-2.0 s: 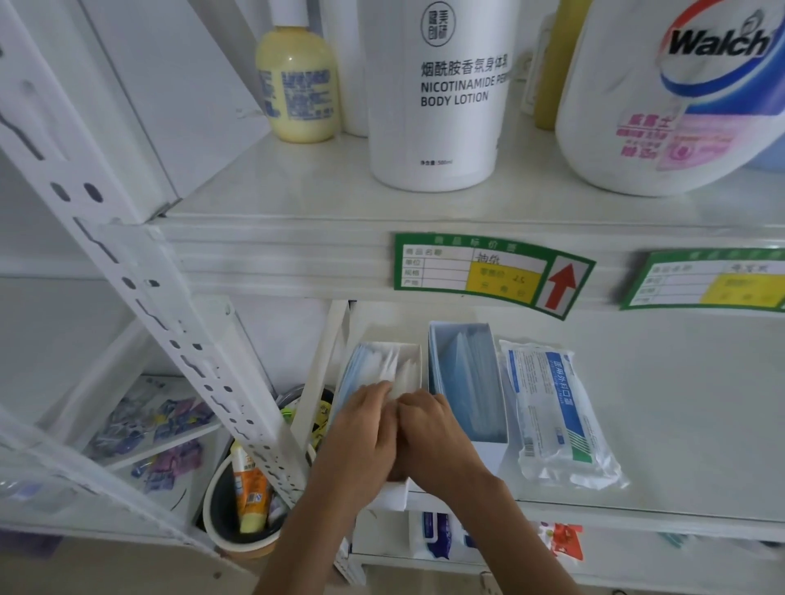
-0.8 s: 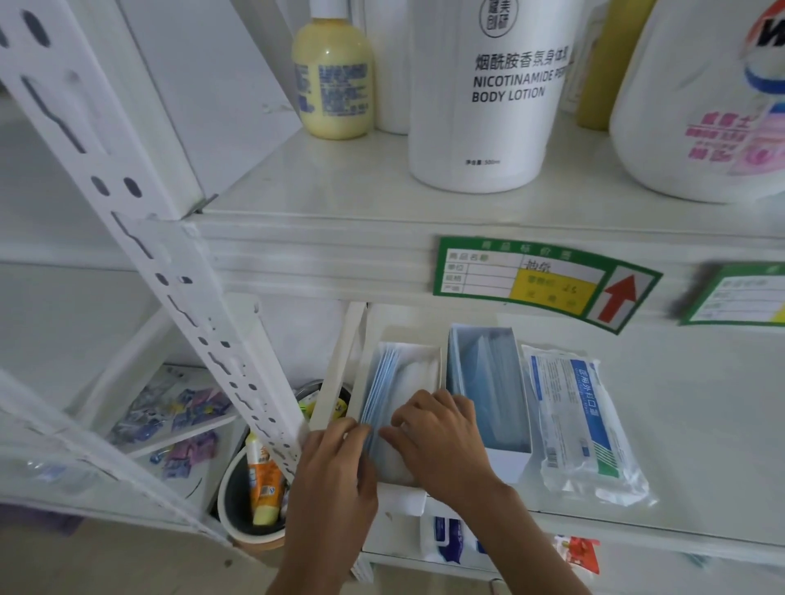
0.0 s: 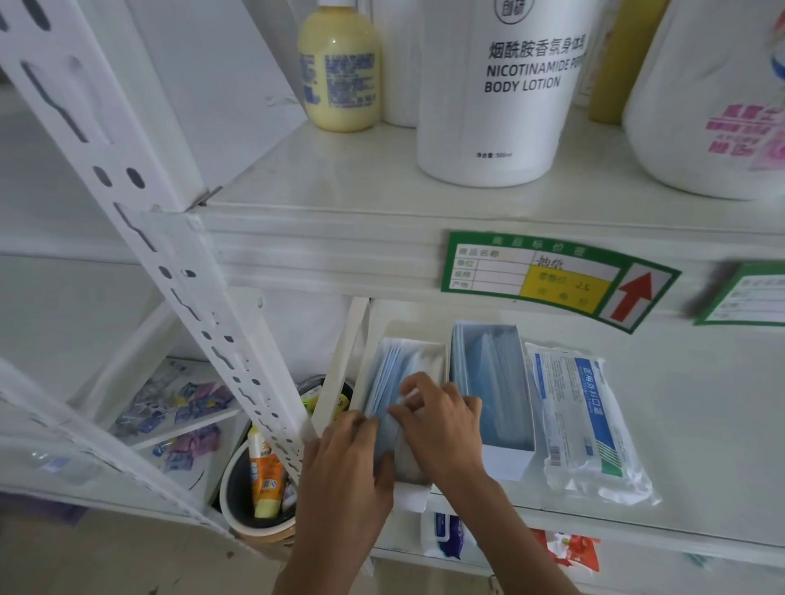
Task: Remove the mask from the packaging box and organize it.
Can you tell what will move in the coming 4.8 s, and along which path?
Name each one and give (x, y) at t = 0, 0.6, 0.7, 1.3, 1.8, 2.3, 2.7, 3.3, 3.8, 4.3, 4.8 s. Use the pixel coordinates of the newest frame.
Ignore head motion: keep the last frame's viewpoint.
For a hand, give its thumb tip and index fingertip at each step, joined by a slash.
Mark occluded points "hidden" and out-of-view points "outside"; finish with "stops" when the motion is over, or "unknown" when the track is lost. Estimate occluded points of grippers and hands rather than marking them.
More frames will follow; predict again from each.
bunch of loose blue masks: (386, 395) (391, 398) (391, 397) (388, 404) (383, 408) (387, 406) (391, 398) (382, 388) (380, 383) (427, 414) (450, 383)
left hand: (394, 450)/(385, 418) (373, 454)/(381, 414) (374, 455)/(383, 416) (385, 460)/(388, 424) (350, 436)/(356, 420) (367, 424)/(364, 411) (388, 436)/(385, 415) (364, 423)/(370, 431) (377, 411)/(364, 419) (388, 416)/(384, 408) (428, 393)/(407, 337)
right hand: (393, 396)/(400, 387) (398, 411)/(396, 395) (392, 413)/(403, 412) (397, 399)/(404, 382) (396, 403)/(401, 374) (379, 403)/(390, 410) (393, 401)/(393, 404) (393, 387)/(415, 351) (396, 395)/(396, 370) (422, 424)/(461, 366) (509, 411)/(508, 384)

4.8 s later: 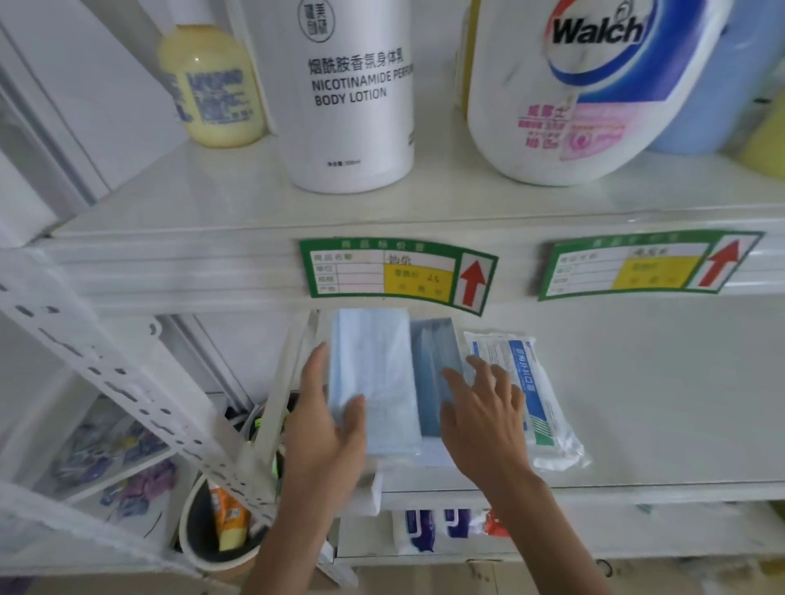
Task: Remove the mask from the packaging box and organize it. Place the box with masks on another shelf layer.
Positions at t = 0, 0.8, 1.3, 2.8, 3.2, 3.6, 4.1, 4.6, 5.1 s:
white box of white masks: (346, 454) (346, 454) (346, 454) (346, 454) (346, 454) (346, 454) (345, 422) (345, 462) outside
pale blue box of blue masks: (432, 393) (432, 393) (432, 393) (432, 393) (432, 393) (432, 393) (426, 392) (412, 420) (431, 571)
bunch of loose blue masks: (374, 383) (398, 375) (422, 369) (418, 372) (409, 376) (409, 377) (409, 377) hidden hidden
left hand: (359, 395)/(332, 343) (381, 385)/(373, 328) (414, 356)/(409, 307) (435, 434)/(423, 409) (403, 439)/(407, 414) (407, 440)/(408, 402) (327, 451)/(305, 405) (328, 513)/(318, 488) outside
right hand: (447, 401)/(445, 375) (445, 395)/(461, 404) (452, 385)/(462, 396) (416, 363)/(431, 394) (433, 370)/(432, 401) (419, 381)/(432, 336) (431, 397)/(444, 376) (433, 447)/(440, 403) outside/(448, 518)

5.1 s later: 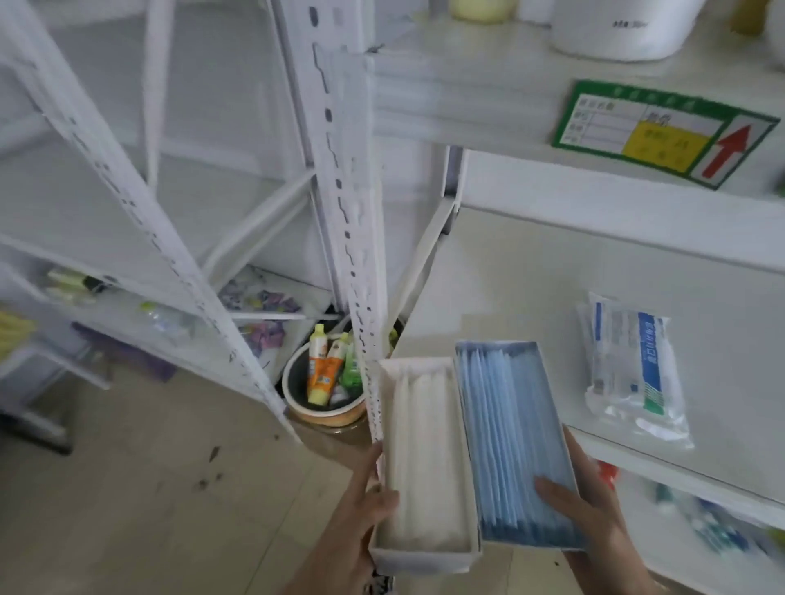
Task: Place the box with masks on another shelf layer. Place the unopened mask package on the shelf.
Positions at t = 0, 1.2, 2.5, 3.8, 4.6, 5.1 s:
white box of white masks: (423, 461) outside hidden hidden hidden hidden
pale blue box of blue masks: (518, 444) outside hidden hidden hidden hidden
right hand: (533, 495)/(536, 422) outside unknown

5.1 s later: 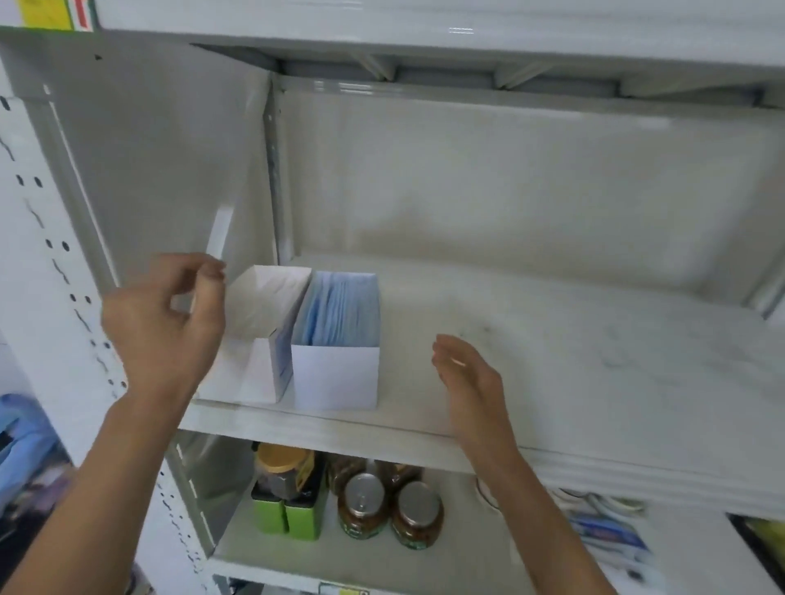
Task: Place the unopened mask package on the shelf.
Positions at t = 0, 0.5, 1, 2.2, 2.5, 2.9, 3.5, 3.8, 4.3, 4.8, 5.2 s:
left hand: (200, 269)/(218, 267) outside unknown
right hand: (436, 356)/(433, 338) outside unknown

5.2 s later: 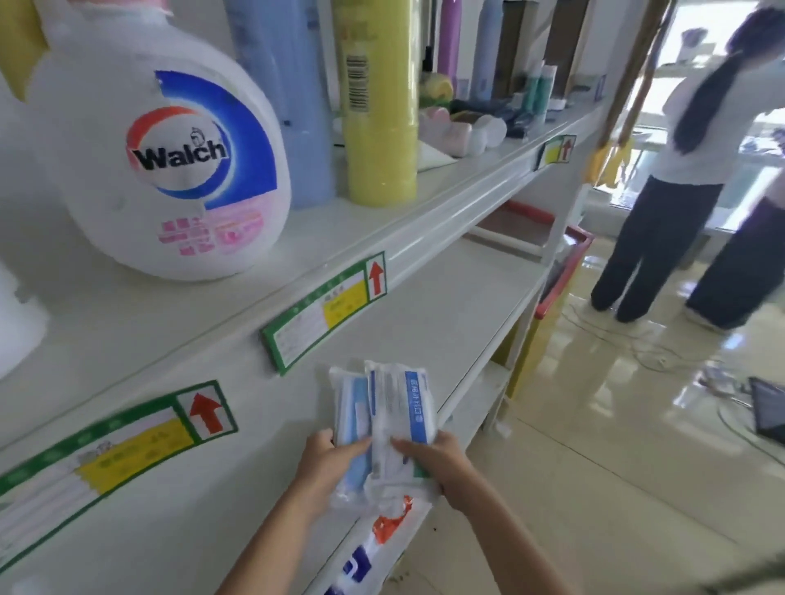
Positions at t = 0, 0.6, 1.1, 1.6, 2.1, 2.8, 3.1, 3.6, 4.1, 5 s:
sealed mask pack with printed white label: (402, 427) (756, 486) outside hidden hidden hidden hidden hidden hidden hidden
clear sealed pack of blue masks: (352, 436) (632, 423) outside hidden hidden hidden hidden hidden hidden hidden
left hand: (373, 441)/(356, 443) (653, 431)/(625, 401) outside unknown
right hand: (389, 445)/(404, 451) (731, 509)/(739, 495) outside unknown

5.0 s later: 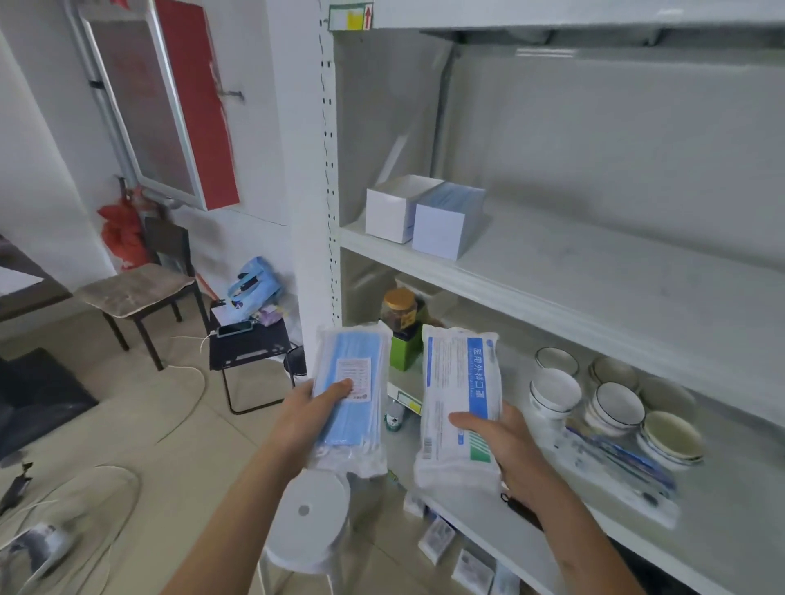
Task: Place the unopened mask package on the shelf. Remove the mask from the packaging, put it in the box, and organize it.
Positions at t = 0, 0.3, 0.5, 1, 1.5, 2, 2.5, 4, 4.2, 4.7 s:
sealed mask pack with printed white label: (460, 409) (477, 330) (493, 286) (508, 245) (501, 236) (494, 227) hidden hidden hidden hidden
clear sealed pack of blue masks: (351, 397) (373, 343) (382, 323) (432, 293) (506, 263) (515, 263) (509, 250) (496, 252) stops
left hand: (349, 381)/(341, 389) (377, 321)/(368, 330) (386, 296)/(379, 307) (433, 253)/(432, 267) (494, 241)/(494, 240) (508, 265)/(508, 240) (496, 257)/(494, 243) (437, 183)/(441, 184) (440, 194)/(444, 191) (453, 189)/(458, 193)
right hand: (448, 422)/(456, 400) (466, 346)/(470, 327) (483, 304)/(490, 289) (500, 245)/(517, 244) (558, 225)/(528, 259) (538, 252)/(536, 267) (509, 257)/(535, 239) (510, 243)/(522, 235) (514, 242)/(532, 230) (489, 225)/(520, 220)

